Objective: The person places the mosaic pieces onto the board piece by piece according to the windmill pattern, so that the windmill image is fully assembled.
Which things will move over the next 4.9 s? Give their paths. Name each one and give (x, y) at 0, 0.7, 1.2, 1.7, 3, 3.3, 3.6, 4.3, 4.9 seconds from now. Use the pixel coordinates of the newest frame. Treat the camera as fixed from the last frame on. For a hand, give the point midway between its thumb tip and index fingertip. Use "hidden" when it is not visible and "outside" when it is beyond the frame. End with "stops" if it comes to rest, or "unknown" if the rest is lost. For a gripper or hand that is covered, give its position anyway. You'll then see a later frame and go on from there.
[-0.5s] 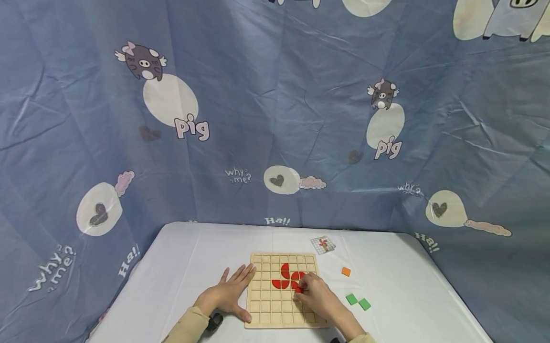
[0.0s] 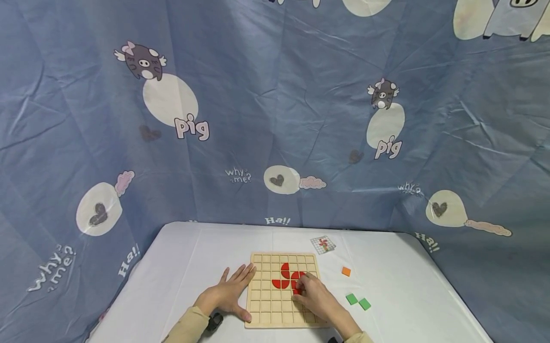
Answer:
right hand: (288, 293) (292, 293) (292, 293) (291, 293) (302, 292) (320, 292) (338, 297) (349, 307) (344, 302)

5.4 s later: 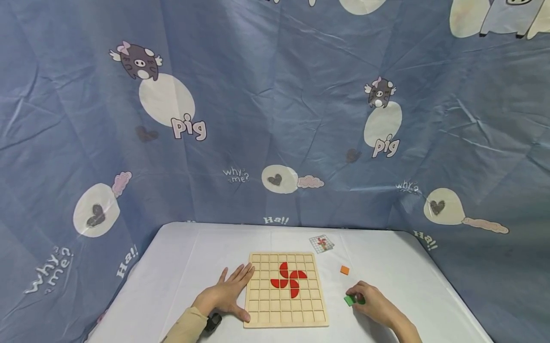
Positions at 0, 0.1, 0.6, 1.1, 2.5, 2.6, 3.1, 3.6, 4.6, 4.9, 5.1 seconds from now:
green square mosaic piece: (350, 300) (350, 300) (346, 297) (326, 286) (285, 294) stops
right hand: (343, 302) (344, 302) (341, 298) (321, 288) (279, 295) (279, 295) (279, 294) (278, 294) (291, 280) (313, 269) (326, 265)

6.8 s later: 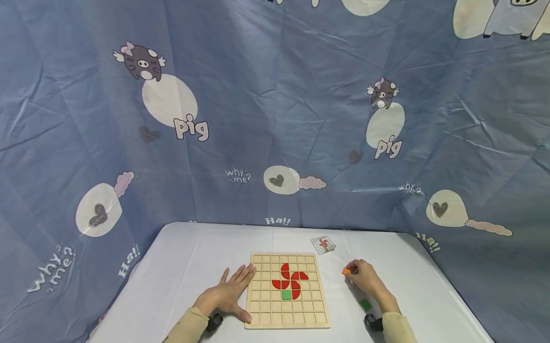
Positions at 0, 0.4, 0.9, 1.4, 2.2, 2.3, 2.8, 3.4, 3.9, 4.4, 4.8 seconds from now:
orange square mosaic piece: (346, 272) (340, 274) (314, 282) (290, 301) (287, 306) stops
right hand: (341, 274) (334, 276) (308, 282) (284, 303) (280, 307) (280, 307) (280, 307) (283, 305) (321, 300) (355, 301) (361, 308)

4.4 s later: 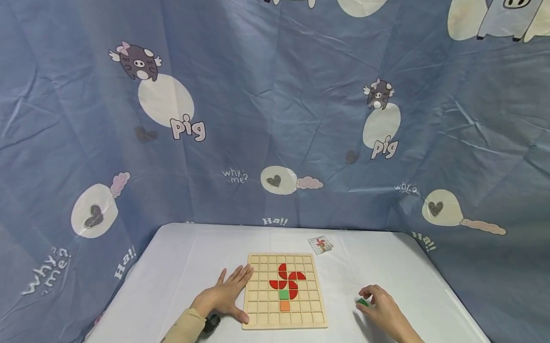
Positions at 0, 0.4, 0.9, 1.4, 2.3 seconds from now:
green square mosaic piece: (363, 303) (362, 304) (361, 303) (356, 302) (297, 307)
right hand: (352, 300) (358, 308) (356, 307) (351, 304) (293, 309)

